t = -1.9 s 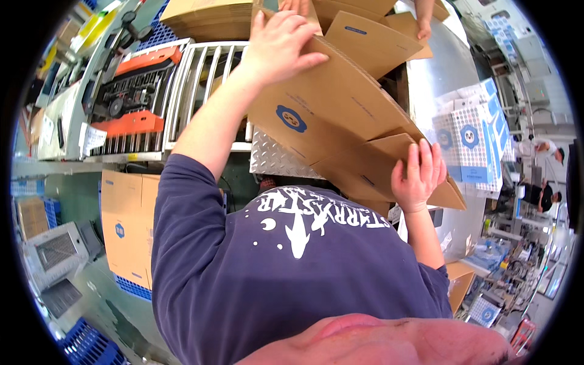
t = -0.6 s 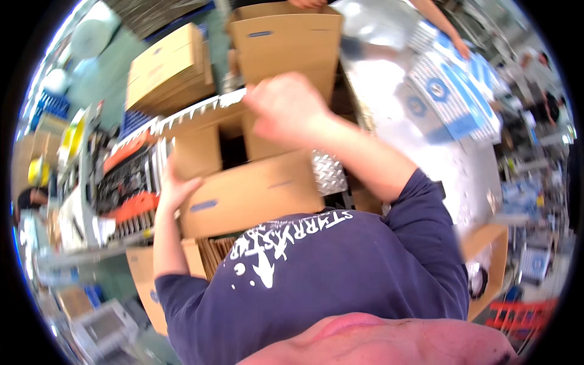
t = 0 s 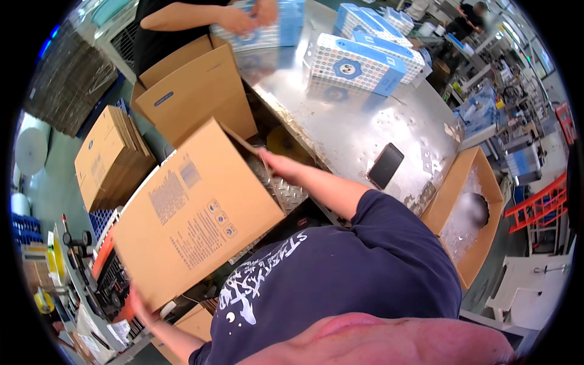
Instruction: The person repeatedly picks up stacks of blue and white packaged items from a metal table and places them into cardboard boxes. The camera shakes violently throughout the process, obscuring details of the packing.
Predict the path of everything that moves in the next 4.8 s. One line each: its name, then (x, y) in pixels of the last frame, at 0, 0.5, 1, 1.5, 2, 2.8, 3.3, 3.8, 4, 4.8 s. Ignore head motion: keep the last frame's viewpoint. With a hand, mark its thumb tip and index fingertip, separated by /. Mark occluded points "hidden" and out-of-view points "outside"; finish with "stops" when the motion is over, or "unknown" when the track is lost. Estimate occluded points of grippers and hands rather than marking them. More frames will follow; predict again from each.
brown cardboard box: (196, 210) (232, 194) (224, 189) (245, 162) (249, 153) (225, 178) (216, 162) stops
blue and white package: (356, 66) (356, 66) (356, 66) (356, 66) (356, 66) (356, 66) (356, 66) (331, 106) (310, 101) (294, 112)
blue and white package: (391, 51) (391, 51) (391, 51) (391, 51) (391, 51) (391, 51) (378, 44) (349, 64) (340, 77) (336, 110)
blue and white package: (360, 25) (360, 25) (360, 25) (360, 25) (360, 25) (360, 25) (360, 25) (360, 25) (382, 4) (388, 76)
left hand: (142, 297)/(138, 283) (195, 252)/(175, 231) (188, 217)/(183, 213) (193, 264)/(182, 263) (220, 264)/(220, 266) (202, 289)/(202, 291) (211, 118)/(212, 112) (318, 94)/(312, 98) (302, 93)/(295, 96) (299, 112)/(297, 113)
right hand: (253, 149)/(245, 152) (265, 129)/(247, 118) (281, 171)/(274, 155) (316, 135)/(312, 110) (317, 132)/(318, 110) (288, 148)/(288, 134) (389, 59)/(395, 44) (352, 65)/(350, 72) (356, 43)/(358, 32) (375, 111)/(366, 103)

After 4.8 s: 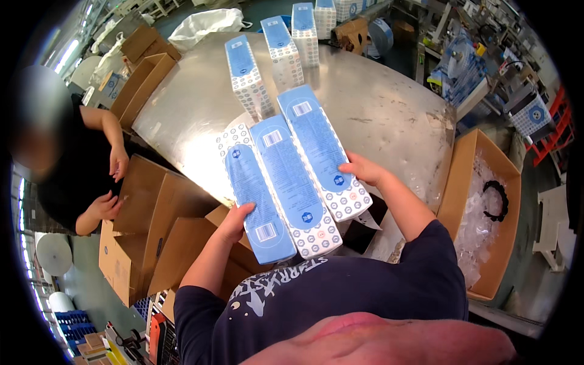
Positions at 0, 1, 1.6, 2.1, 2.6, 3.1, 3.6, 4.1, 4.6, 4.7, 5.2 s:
blue and white package: (254, 196) (187, 285) (214, 253) (230, 253) (230, 253) (230, 253) (230, 253) (230, 253) hidden hidden hidden
blue and white package: (294, 182) (214, 295) (243, 254) (253, 261) (253, 261) (253, 261) (253, 261) (253, 261) hidden hidden hidden
blue and white package: (324, 151) (245, 292) (268, 263) stops
small clear plastic pieces: hidden hidden hidden hidden (458, 234) (262, 249) (213, 255) hidden hidden hidden hidden
left hand: (254, 204)/(258, 195) (174, 282)/(174, 270) (248, 289)/(235, 254) (274, 267)/(273, 259) (276, 266)/(277, 252) (257, 272)/(246, 235) (215, 268)/(215, 260) (254, 185)/(251, 168) (286, 167)/(276, 147) (286, 168)/(276, 147) unknown
right hand: (339, 168)/(331, 150) (258, 295)/(247, 277) (477, 208)/(483, 206) (436, 238)/(436, 240) (454, 226)/(455, 229) (268, 242)/(265, 235) (233, 268)/(222, 261) (248, 244)/(249, 236) (341, 44)/(352, 33) (335, 44)/(348, 33) (330, 49)/(334, 40)

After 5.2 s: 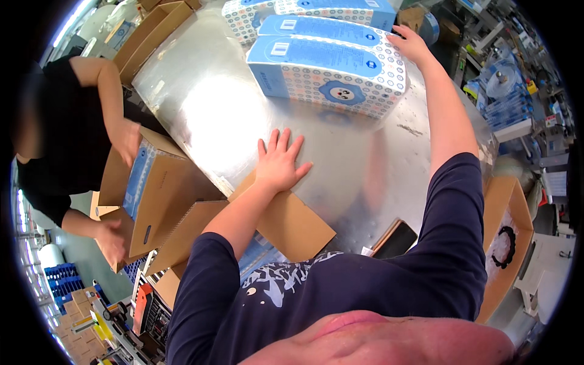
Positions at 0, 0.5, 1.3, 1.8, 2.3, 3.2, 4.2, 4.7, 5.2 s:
brown cardboard box: (251, 242) (251, 242) (251, 242) (251, 242) (251, 242) (251, 242) (208, 278) (226, 278) (201, 274)
blue and white package: (327, 73) (327, 73) (327, 73) (321, 178) (312, 206) (173, 332) (173, 332) (173, 332) hidden
blue and white package: (328, 32) (325, 56) (325, 56) (366, 150) (384, 176) (214, 293) (202, 308) (202, 308) hidden
blue and white package: (338, 9) (344, 34) (349, 41) (399, 122) (453, 176) (243, 302) (227, 312) hidden hidden
right hand: (387, 36)/(392, 26) (378, 35)/(385, 18) (370, 52)/(366, 35) (415, 146)/(420, 112) (461, 146)/(432, 126) (267, 290)/(246, 265) (237, 301)/(213, 286) (208, 271)/(194, 256) (216, 272)/(206, 262)

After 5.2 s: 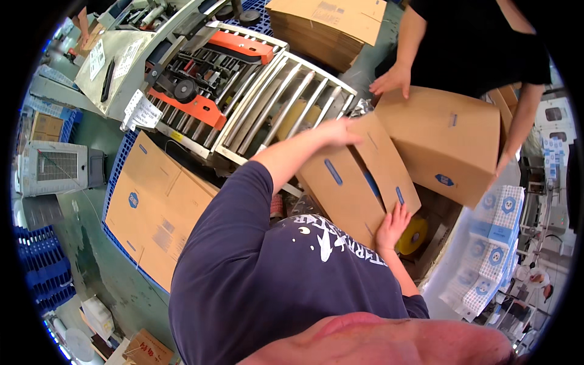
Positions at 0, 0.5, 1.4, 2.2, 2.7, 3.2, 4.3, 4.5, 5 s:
brown cardboard box: (360, 178) (256, 76) (211, 65) hidden hidden hidden hidden hidden hidden
brown cardboard box: (157, 208) (157, 208) (169, 216) (243, 245) (381, 267) (383, 221) (397, 239) (398, 235) (381, 230)
left hand: (357, 140)/(353, 120) (270, 60)/(261, 44) (228, 223)/(229, 203) unknown
right hand: (387, 212)/(396, 200) (288, 81)/(299, 68) (336, 246)/(338, 243) (392, 279)/(416, 266) (441, 291)/(448, 278) (420, 295)/(426, 292) (435, 252)/(449, 233) (456, 252)/(461, 240) (422, 263)/(434, 237)

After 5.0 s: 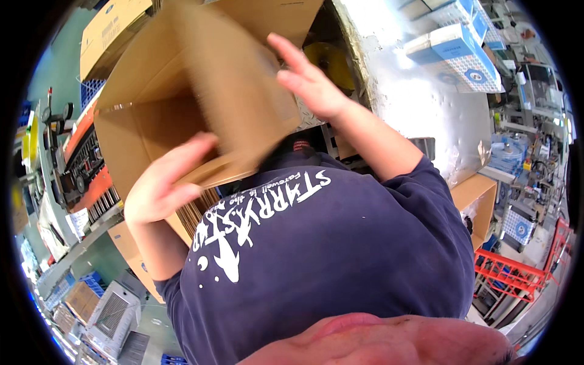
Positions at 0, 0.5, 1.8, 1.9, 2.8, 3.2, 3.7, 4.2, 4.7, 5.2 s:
brown cardboard box: (196, 105) (238, 112) (260, 79) stops
blue and white package: (458, 59) (458, 59) (458, 59) (458, 59) (458, 59) (423, 47) (422, 19) outside (251, 72) (248, 70)
blue and white package: hidden hidden (439, 16) (438, 10) (445, 43) (406, 72) (433, 60) (403, 31) (264, 105) (268, 96)
blue and white package: hidden hidden (481, 41) (481, 41) (467, 27) (443, 73) (470, 96) (491, 114) (276, 122) (276, 122)
black smartphone: (421, 149) (421, 149) (421, 149) (421, 149) (421, 149) (421, 149) (421, 149) (416, 157) (412, 165) (440, 161)
left hand: (182, 178)/(182, 132) (180, 142)/(157, 126) (378, 56)/(383, 39) unknown
right hand: (277, 75)/(274, 41) (333, 99)/(325, 82) (444, 2)/(457, 8) (441, 2)/(454, 6) (461, 41)/(471, 32) (448, 92)/(455, 72) (450, 120)/(456, 95) (412, 110)/(400, 99) (410, 151)/(425, 153) (441, 152)/(448, 148)

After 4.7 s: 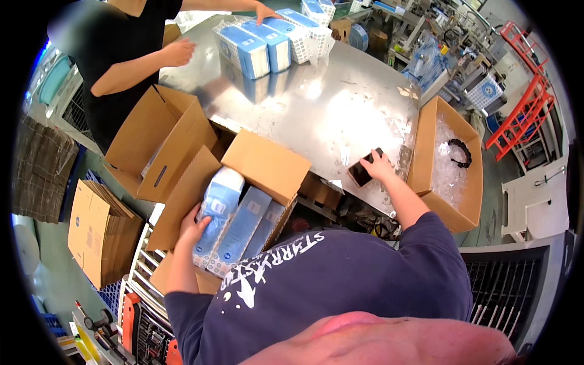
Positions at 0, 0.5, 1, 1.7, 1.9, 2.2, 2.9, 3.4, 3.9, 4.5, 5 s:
blue and white package: hidden (286, 44) (286, 44) (286, 44) (286, 44) (286, 44) (286, 44) (286, 44) (286, 44) (276, 44) (295, 55)
blue and white package: hidden (307, 26) (307, 26) (307, 26) (307, 26) (307, 26) (307, 26) (307, 26) (307, 26) (307, 26) (293, 33)
black smartphone: (367, 168) (383, 141) (390, 137) (390, 137) (390, 137) (390, 137) (390, 137) (390, 137) (390, 137) hidden hidden
small clear plastic pieces: hidden hidden hidden (442, 155) (430, 126) (265, 160) (238, 194) (273, 168) hidden hidden hidden
left hand: (211, 220)/(203, 204) (250, 228)/(229, 194) (234, 241)/(215, 217) (232, 236)/(221, 223) (235, 214)/(229, 203) (252, 173)/(249, 154) (209, 190)/(214, 190) (254, 180)/(253, 178) (248, 156)/(242, 144) (272, 114)/(262, 100) (273, 114)/(262, 101)
right hand: (357, 161)/(369, 149) (379, 133)/(381, 123) (414, 186)/(418, 187) (437, 164)/(442, 162) (429, 123)/(433, 117) (263, 153)/(257, 135) (244, 197)/(223, 177) (265, 164)/(250, 147) (447, 145)/(450, 142) (294, 47)/(296, 30) (314, 40)/(315, 28)

